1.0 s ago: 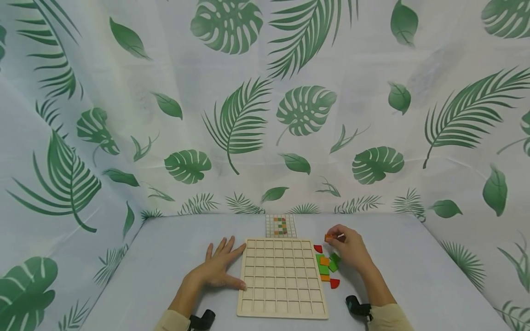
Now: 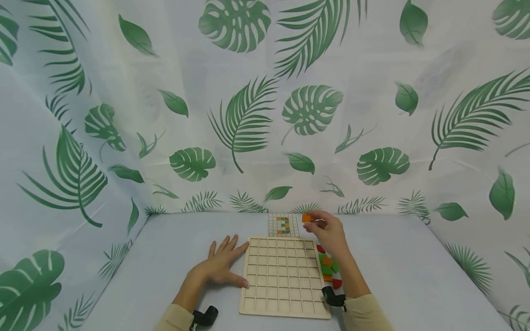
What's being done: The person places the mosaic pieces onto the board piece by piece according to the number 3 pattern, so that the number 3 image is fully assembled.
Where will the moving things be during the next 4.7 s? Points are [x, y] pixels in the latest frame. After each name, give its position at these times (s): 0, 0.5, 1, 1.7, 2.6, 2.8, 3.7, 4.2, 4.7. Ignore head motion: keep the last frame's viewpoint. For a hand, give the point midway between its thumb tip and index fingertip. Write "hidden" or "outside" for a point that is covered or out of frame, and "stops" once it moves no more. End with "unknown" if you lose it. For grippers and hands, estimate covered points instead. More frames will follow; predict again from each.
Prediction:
orange square tile: [307, 218] [288, 218] [281, 230] [273, 242] [273, 248] stops
right hand: [313, 218] [295, 218] [287, 231] [281, 242] [280, 249] [280, 249] [279, 250] [280, 246] [289, 238]

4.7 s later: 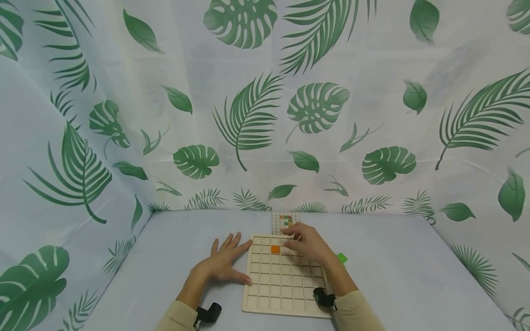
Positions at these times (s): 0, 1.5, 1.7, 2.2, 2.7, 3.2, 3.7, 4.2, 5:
green square tile: [342, 258] [342, 258] [342, 258] [342, 258] [341, 257] [340, 256] [340, 253] [337, 250] [322, 233]
right hand: [292, 237] [335, 238] [338, 240] [342, 248] [347, 255] [348, 256] [348, 252] [345, 251] [329, 231]

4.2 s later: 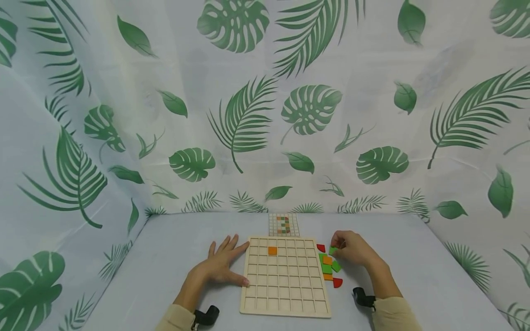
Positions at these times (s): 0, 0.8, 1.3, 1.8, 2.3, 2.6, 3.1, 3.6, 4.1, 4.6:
green square tile: [333, 250] [318, 233] [303, 230] [294, 228] [288, 233] [285, 238] [284, 246] [282, 251] stops
right hand: [341, 251] [325, 231] [310, 228] [301, 227] [296, 232] [293, 235] [292, 242] [291, 247] stops

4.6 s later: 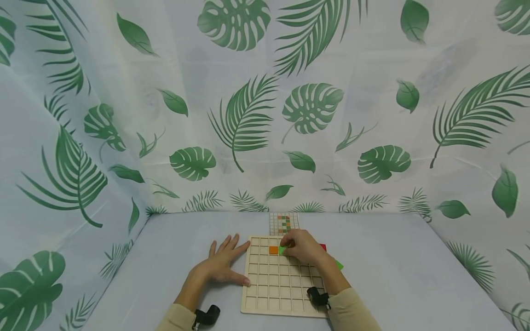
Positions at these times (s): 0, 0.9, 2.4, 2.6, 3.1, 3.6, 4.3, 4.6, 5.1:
red quarter-circle tile: [324, 246] [324, 246] [324, 246] [324, 246] [324, 246] [321, 247] [322, 246] [323, 245] [323, 232]
right hand: [291, 249] [291, 246] [323, 236] [325, 237] [327, 241] [329, 245] [330, 247] [332, 246] [330, 234]

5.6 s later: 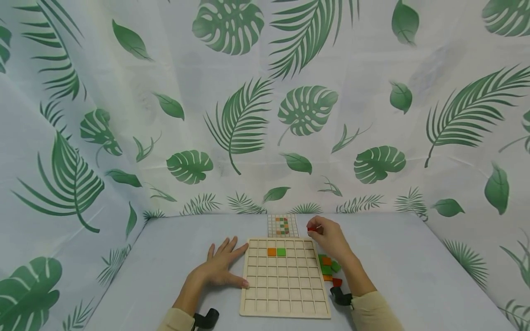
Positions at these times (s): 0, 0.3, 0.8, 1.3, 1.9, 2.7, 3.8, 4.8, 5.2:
red quarter-circle tile: [311, 228] [304, 229] [297, 230] [292, 239] [290, 248] [290, 253] stops
right hand: [316, 230] [309, 229] [302, 229] [299, 237] [297, 246] [297, 251] [298, 252] [306, 242] [318, 241]

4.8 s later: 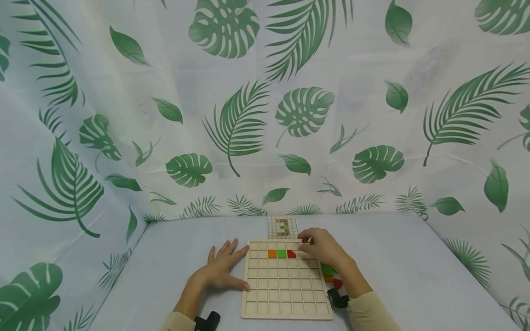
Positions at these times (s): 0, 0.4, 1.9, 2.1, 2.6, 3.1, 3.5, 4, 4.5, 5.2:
green square tile: hidden [322, 259] [322, 259] [322, 260] [323, 260] [323, 260] [322, 258] [315, 245] [306, 240] [293, 256]
orange square tile: hidden [328, 262] [330, 264] hidden hidden hidden [339, 267] [338, 268] [338, 268] hidden
right hand: [306, 243] [318, 241] [331, 259] [332, 260] [333, 260] [333, 260] [330, 257] [321, 244] [312, 239] [299, 255]

